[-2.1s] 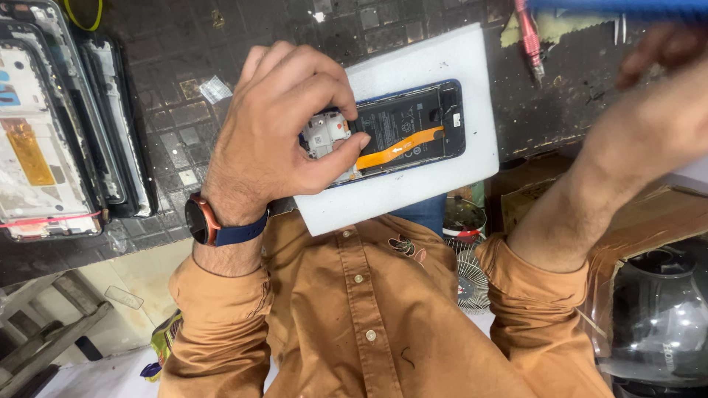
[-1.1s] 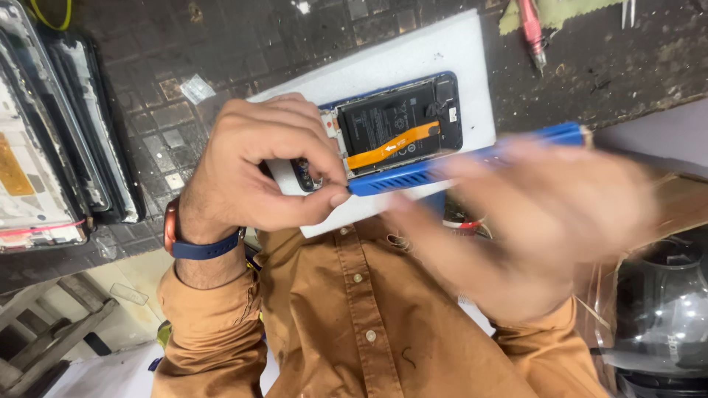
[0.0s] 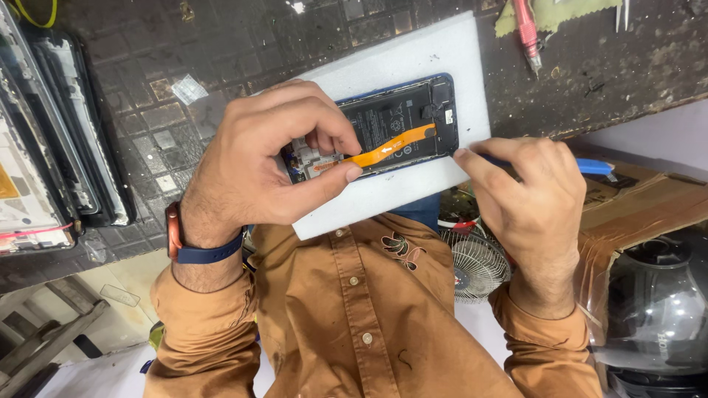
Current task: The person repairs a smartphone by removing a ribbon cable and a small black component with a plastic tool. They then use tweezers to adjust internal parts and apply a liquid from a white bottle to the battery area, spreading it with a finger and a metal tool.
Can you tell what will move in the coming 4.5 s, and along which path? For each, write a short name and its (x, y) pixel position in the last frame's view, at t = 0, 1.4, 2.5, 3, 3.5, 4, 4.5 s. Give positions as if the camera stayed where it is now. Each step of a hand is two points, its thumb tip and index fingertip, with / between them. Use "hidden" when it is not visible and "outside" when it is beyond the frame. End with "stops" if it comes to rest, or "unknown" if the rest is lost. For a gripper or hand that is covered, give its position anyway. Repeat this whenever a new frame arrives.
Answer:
blue utility knife: (537, 165) (598, 171) (567, 186) (598, 151) (559, 184) (512, 169) (513, 159)
black plastic cover plate: (445, 116) (445, 116) (445, 116) (445, 116) (452, 117) (472, 126) (473, 118)
right hand: (470, 165)/(466, 155) (457, 154)/(458, 151) (462, 167)/(466, 162) (467, 164)/(473, 160) (461, 159)/(474, 165) (488, 152)/(498, 153) (475, 133)/(494, 119)

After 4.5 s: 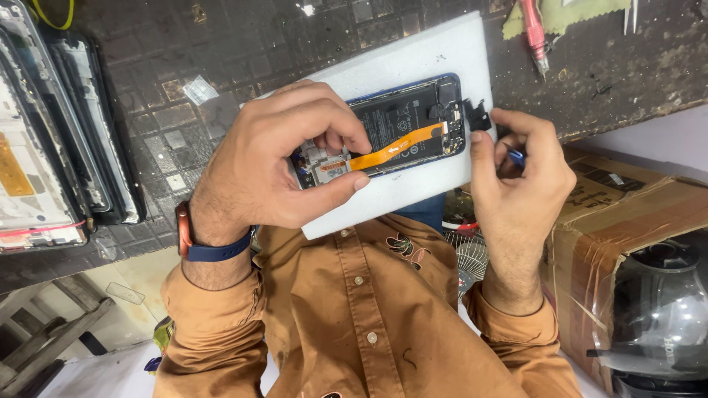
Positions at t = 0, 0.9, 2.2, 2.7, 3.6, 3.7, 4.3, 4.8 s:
blue utility knife: (515, 157) (429, 52) (510, 232) (551, 214) (578, 158) (576, 156) (567, 142) (509, 131)
black plastic cover plate: (477, 116) (362, 25) (332, 21) stops
right hand: (478, 132)/(497, 117) (387, 38)/(406, 17) (459, 226)/(483, 205) (539, 216)/(546, 196) (469, 143)/(468, 125) (469, 142)/(469, 127) (470, 127)/(478, 118) (479, 117)/(488, 120)

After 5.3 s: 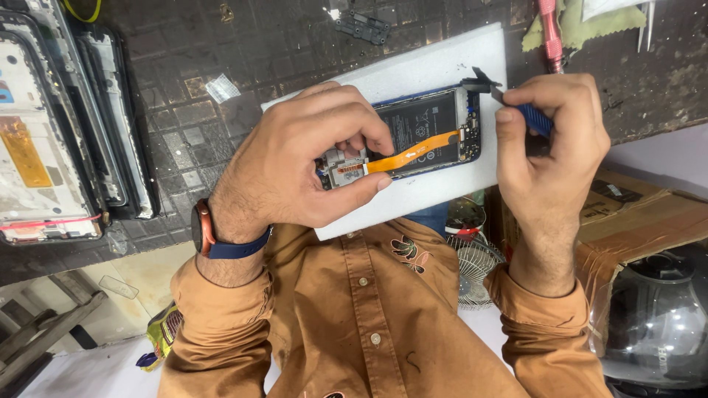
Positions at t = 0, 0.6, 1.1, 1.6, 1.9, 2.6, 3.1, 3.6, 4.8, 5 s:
blue utility knife: (534, 117) (522, 87) (508, 61) (616, 14) (592, 119) (517, 167) (505, 156) (495, 153) (422, 213) (417, 214)
small black and silver speaker module: (480, 83) (459, 56) (447, 58) outside stops
left hand: (382, 175)/(379, 150) (383, 177)/(381, 149) (384, 179)/(382, 150) (380, 176)/(378, 148) (386, 178)/(382, 149) (325, 169)/(370, 148) (330, 167)/(371, 149) (330, 173)/(372, 149) (335, 177)/(373, 140) (327, 180)/(366, 142)
right hand: (509, 105)/(521, 104) (487, 68)/(500, 63) (450, 63)/(472, 44) (546, 8)/(564, 21) (549, 85)/(558, 87) (474, 141)/(476, 129) (463, 140)/(474, 128) (471, 135)/(480, 130) (385, 195)/(386, 170) (392, 196)/(389, 175)

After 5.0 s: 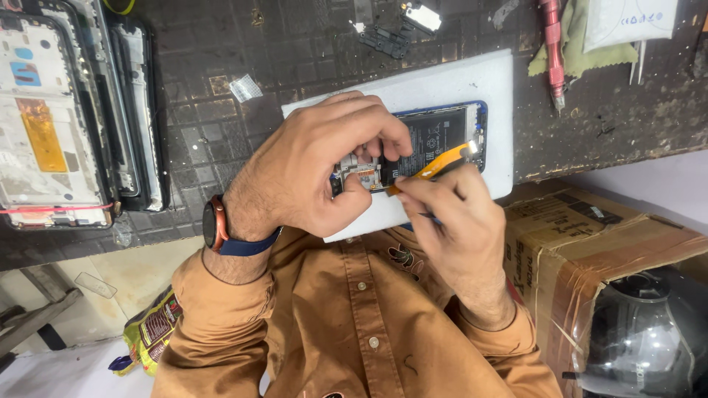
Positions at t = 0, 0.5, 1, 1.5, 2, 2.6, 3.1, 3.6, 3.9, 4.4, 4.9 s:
blue utility knife: (429, 219) (550, 175) (490, 18) (600, 125) (513, 246) (517, 235) (532, 208) (549, 176) (545, 121) (546, 66) (546, 66)
orange ribbon cable: (435, 166) (489, 128) (425, 64) (364, 2) stops
metal tweezers: (637, 62) (637, 62) (637, 62) (637, 62) (637, 62) (637, 62) (637, 62) (637, 62) (637, 62) (637, 62) (690, 64)
left hand: (350, 180)/(391, 146) (334, 184)/(373, 154) (333, 177)/(372, 149) (334, 176)/(379, 149) (333, 179)/(380, 152) (327, 177)/(376, 151) (324, 178)/(374, 153) (330, 174)/(377, 148) (326, 175)/(375, 149) (316, 178)/(369, 149) (312, 174)/(361, 144)
right hand: (405, 201)/(405, 180) (496, 118)/(506, 118) (449, 16)/(461, 17) (574, 122)/(587, 106) (501, 239)/(513, 216) (494, 222)/(499, 202) (498, 209)/(491, 176) (547, 180)/(545, 150) (540, 123)/(548, 92) (612, 86)/(647, 68) outside

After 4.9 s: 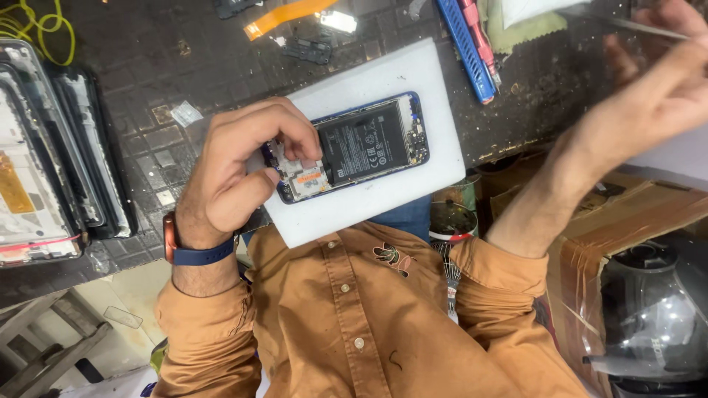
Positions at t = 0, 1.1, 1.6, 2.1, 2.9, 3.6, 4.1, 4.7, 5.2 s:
metal tweezers: (631, 25) (371, 160) (350, 188) (476, 202) (458, 213) (437, 216) (430, 215) (429, 203) (423, 207)
left hand: (260, 185)/(304, 151) (335, 170)/(326, 149) (348, 204)/(337, 182) (337, 172)/(323, 167) (388, 94)/(377, 87) (388, 105)/(383, 99) (392, 106)/(387, 99) (395, 120)/(396, 105) (390, 142)/(399, 137)
right hand: (690, 52)/(671, 25) (395, 148)/(431, 121) (347, 212)/(358, 187) (454, 187)/(480, 179) (434, 190)/(457, 196) (418, 200)/(446, 197) (412, 197)/(436, 197) (415, 193)/(435, 192) (410, 193)/(429, 202)

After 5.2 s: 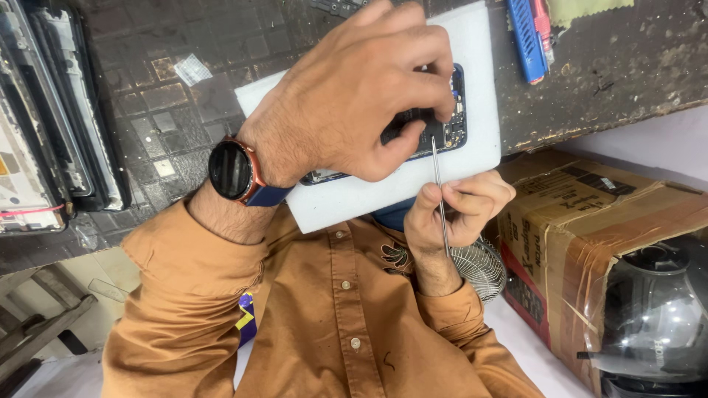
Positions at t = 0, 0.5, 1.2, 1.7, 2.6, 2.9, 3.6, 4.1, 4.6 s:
metal tweezers: (440, 199) (440, 189) (439, 192) (440, 198) (442, 200) (447, 191) (449, 189) stops
left hand: (411, 124)/(423, 120) (425, 159)/(431, 134) (426, 159)/(432, 135) (429, 164)/(430, 149) (436, 166)/(424, 171) (429, 172)/(457, 133) (432, 174)/(451, 133) (433, 174)/(452, 131) (443, 166)/(450, 135)
right hand: (428, 183)/(446, 193) (427, 174)/(441, 189) (423, 177)/(447, 188) (426, 175)/(445, 195) (438, 208)/(451, 188) (446, 207)/(456, 206) (451, 207)/(456, 195) (448, 206)/(457, 208) (452, 200)/(458, 199)

